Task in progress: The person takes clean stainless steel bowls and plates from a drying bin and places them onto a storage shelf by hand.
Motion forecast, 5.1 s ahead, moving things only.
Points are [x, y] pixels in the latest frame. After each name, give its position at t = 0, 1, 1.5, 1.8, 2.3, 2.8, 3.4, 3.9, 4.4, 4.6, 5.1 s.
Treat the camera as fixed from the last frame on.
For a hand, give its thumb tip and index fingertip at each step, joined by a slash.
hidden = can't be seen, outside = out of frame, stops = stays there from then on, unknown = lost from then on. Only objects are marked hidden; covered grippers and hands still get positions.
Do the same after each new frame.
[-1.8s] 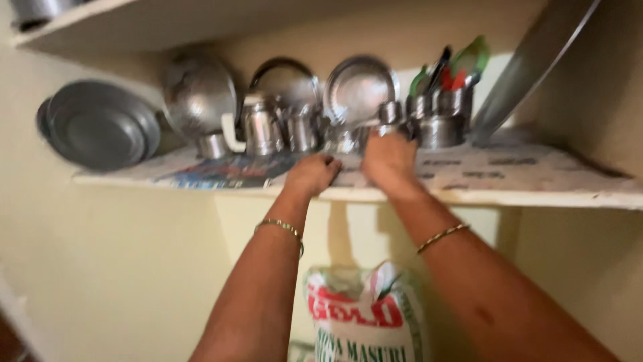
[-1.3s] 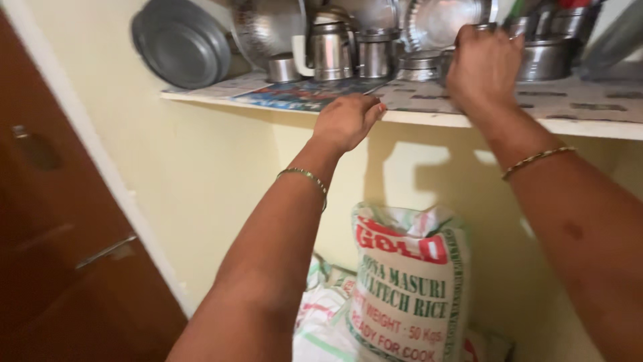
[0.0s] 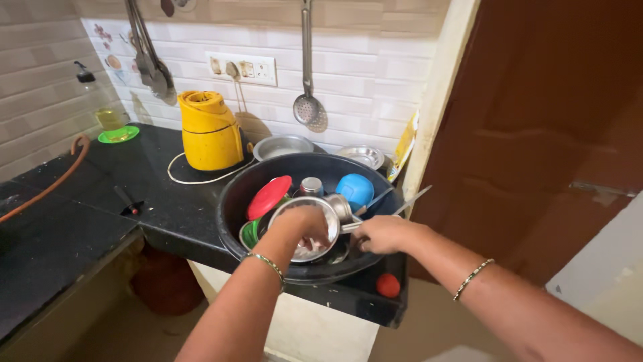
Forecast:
flat round steel lid: hidden [353, 196] [366, 168] [502, 115] hidden hidden hidden hidden hidden hidden hidden
left hand: [324, 247]/[323, 245] [319, 207]/[326, 201] [343, 157]/[341, 145] [459, 109]/[473, 91] unknown
right hand: [364, 251]/[355, 246] [367, 183]/[371, 170] [387, 180]/[397, 173] [542, 156]/[547, 143] unknown

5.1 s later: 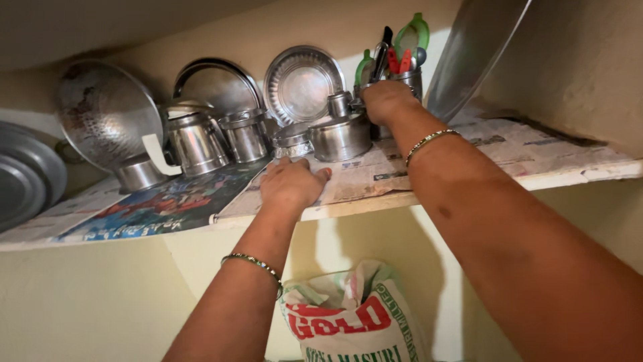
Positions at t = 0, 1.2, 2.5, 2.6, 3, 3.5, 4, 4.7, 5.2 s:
wide flat-bottomed steel bowl: hidden hidden hidden hidden hidden hidden hidden outside [396, 131]
left hand: [329, 172]/[306, 169] [218, 197]/[200, 188] unknown
right hand: [380, 111]/[371, 104] [287, 56]/[285, 53] unknown

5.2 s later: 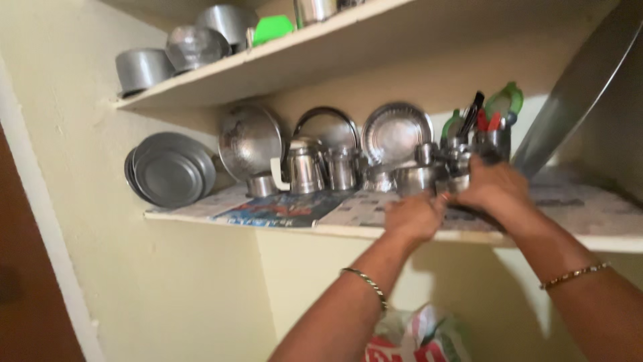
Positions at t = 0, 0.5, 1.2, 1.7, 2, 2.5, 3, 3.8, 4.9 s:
wide flat-bottomed steel bowl: [464, 185] [477, 175] [487, 183] [489, 193] [489, 193] [494, 190] [491, 190] [495, 192] hidden
left hand: [447, 196]/[429, 200] [469, 201]/[457, 189] [452, 208]/[439, 201] [453, 212]/[443, 205] [457, 215]/[443, 203] [459, 214]/[446, 203] [458, 214]/[445, 204] [452, 216]/[443, 208] unknown
right hand: [447, 201]/[477, 161] [480, 179]/[480, 175] [496, 185]/[498, 178] [509, 190]/[519, 187] [501, 187]/[517, 185] [510, 186]/[522, 183] [507, 187]/[519, 184] [506, 182]/[517, 177] unknown

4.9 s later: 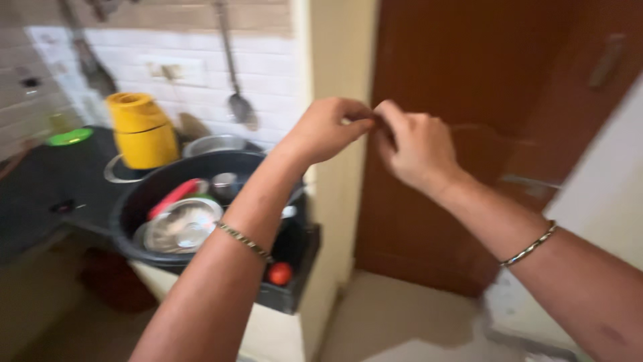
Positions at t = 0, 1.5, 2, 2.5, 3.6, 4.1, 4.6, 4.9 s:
shallow fluted steel bowl: [187, 225] [242, 130] [414, 123] hidden hidden hidden hidden hidden
left hand: [370, 125]/[371, 117] [226, 153]/[216, 127] [375, 94]/[373, 93] outside unknown
right hand: [377, 131]/[379, 117] [281, 128]/[288, 124] [466, 138]/[470, 140] unknown

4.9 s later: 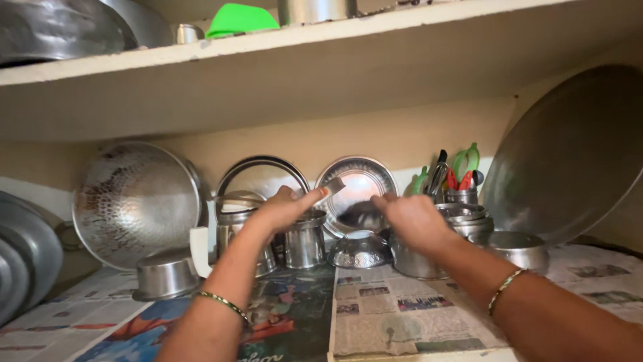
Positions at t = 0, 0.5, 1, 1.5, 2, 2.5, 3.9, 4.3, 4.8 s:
shallow fluted steel bowl: [366, 215] [350, 237] [355, 246] [365, 257] stops
small steel tin lid: [328, 191] [309, 183] [315, 193] [407, 213] [426, 216] [431, 228] [432, 253] stops
left hand: [324, 190]/[292, 195] [328, 193]/[288, 185] [332, 207]/[292, 188] [410, 227]/[381, 204] [434, 235]/[406, 208] [431, 249]/[414, 220] [332, 220]/[313, 218] [112, 283]/[86, 280] unknown
right hand: [398, 217]/[382, 201] [368, 243]/[366, 239] [379, 228]/[367, 219] [481, 173]/[480, 167] [458, 222]/[450, 210] [477, 219]/[467, 208] [442, 161]/[439, 158] [357, 174]/[356, 171] unknown

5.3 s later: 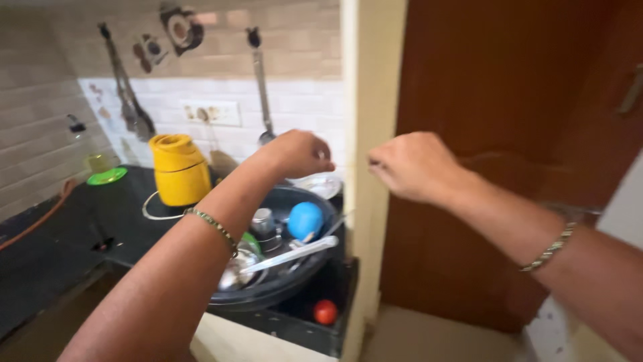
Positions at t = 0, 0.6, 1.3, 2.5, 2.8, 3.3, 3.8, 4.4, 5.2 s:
small rounded steel bowl: hidden [234, 231] [254, 202] [313, 136] [512, 89] hidden hidden hidden hidden
left hand: [331, 170]/[326, 164] [257, 245]/[256, 245] [238, 207]/[241, 203] [290, 114]/[305, 91] [476, 77]/[524, 30] unknown
right hand: [373, 170]/[379, 167] [292, 262]/[295, 259] [262, 220]/[279, 196] [317, 135]/[328, 133] [507, 119]/[529, 86] unknown

